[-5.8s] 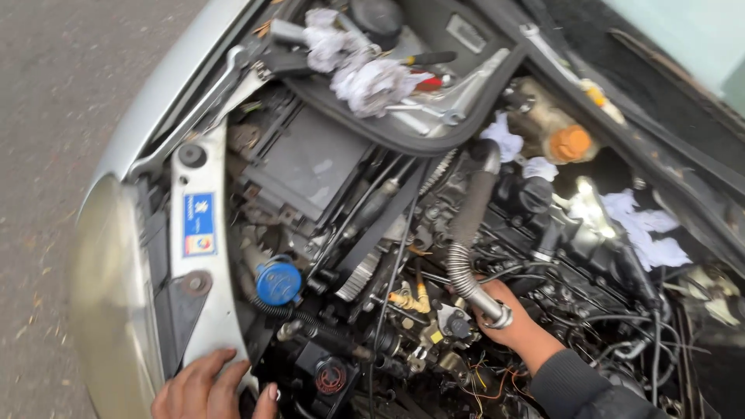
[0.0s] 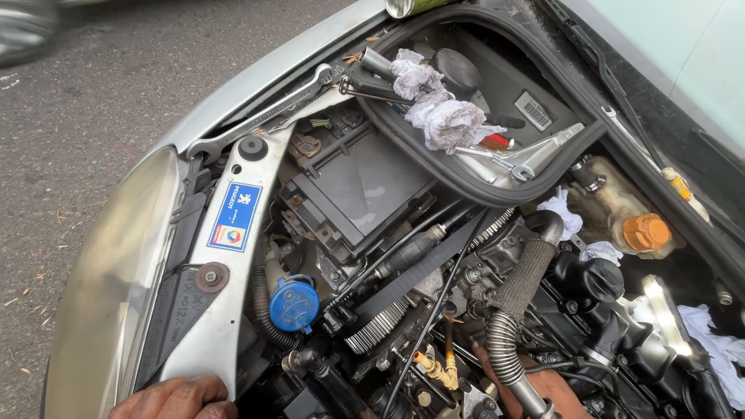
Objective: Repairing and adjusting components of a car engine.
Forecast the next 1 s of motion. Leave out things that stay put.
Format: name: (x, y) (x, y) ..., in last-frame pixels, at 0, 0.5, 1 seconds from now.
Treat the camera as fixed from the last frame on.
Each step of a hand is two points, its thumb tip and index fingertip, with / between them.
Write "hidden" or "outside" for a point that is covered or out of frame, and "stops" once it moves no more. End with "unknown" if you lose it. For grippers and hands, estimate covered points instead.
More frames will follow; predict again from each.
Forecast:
right hand: (495, 380)/(473, 356) (502, 378)/(476, 350) (515, 416)/(494, 397)

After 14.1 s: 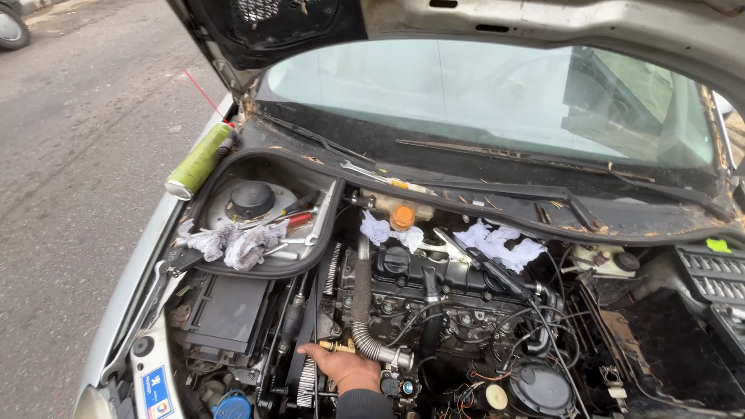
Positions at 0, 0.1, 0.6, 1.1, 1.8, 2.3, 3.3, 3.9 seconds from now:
silver ring wrench: hidden hidden hidden (480, 363) (429, 334) (424, 348) (425, 330) (424, 346)
left hand: (297, 349)/(332, 331) (296, 349)/(330, 325) (298, 337)/(328, 338) (304, 334)/(333, 325) (327, 313)/(348, 313) stops

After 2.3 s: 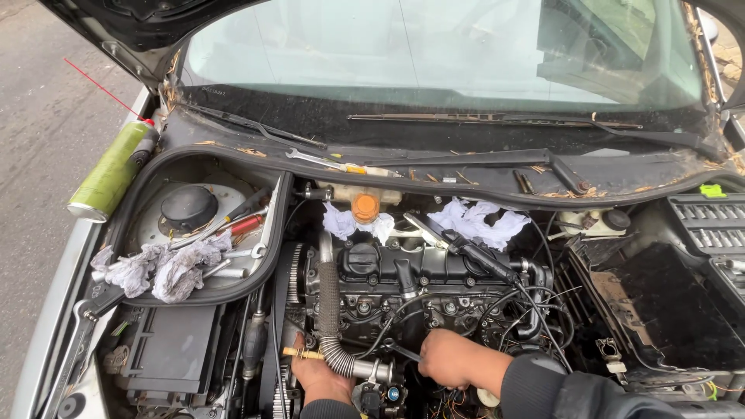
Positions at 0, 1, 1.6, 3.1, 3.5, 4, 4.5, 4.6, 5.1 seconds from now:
right hand: (430, 372)/(431, 371) (428, 357)/(431, 350) (436, 367)/(433, 358) (434, 374)/(433, 357) (434, 373)/(435, 354) (437, 377)/(440, 369) (437, 367)/(442, 359) (435, 366)/(439, 359) (417, 368)/(438, 373)

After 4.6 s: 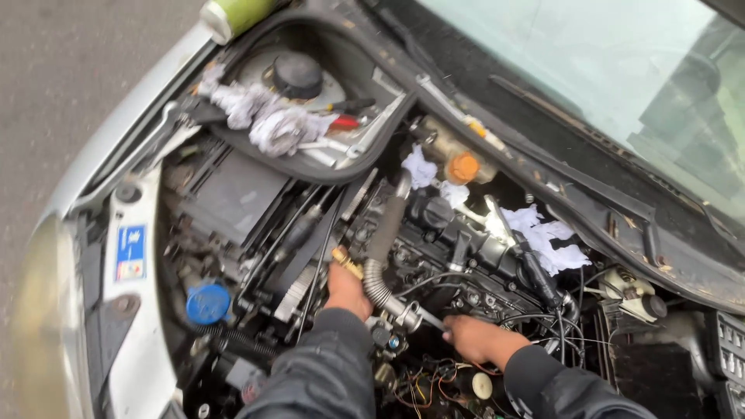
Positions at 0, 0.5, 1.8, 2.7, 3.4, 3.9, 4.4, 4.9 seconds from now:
silver ring wrench: (434, 321) (431, 319) (435, 314) (430, 314) (434, 315) (424, 310) (418, 309) (422, 300)
left hand: (341, 249)/(363, 249) (339, 255)/(357, 262) (352, 255)/(371, 259) (349, 262)/(362, 257) (349, 258)/(371, 262) (347, 256)/(368, 261) (344, 258)/(358, 259) (343, 248)/(361, 247)
right hand: (443, 336)/(447, 333) (438, 327)/(449, 342) (440, 326)/(453, 339) (456, 343)/(453, 339) (448, 335)/(457, 329) (459, 343)/(435, 313) (456, 337)/(433, 310) (465, 324)/(432, 295)

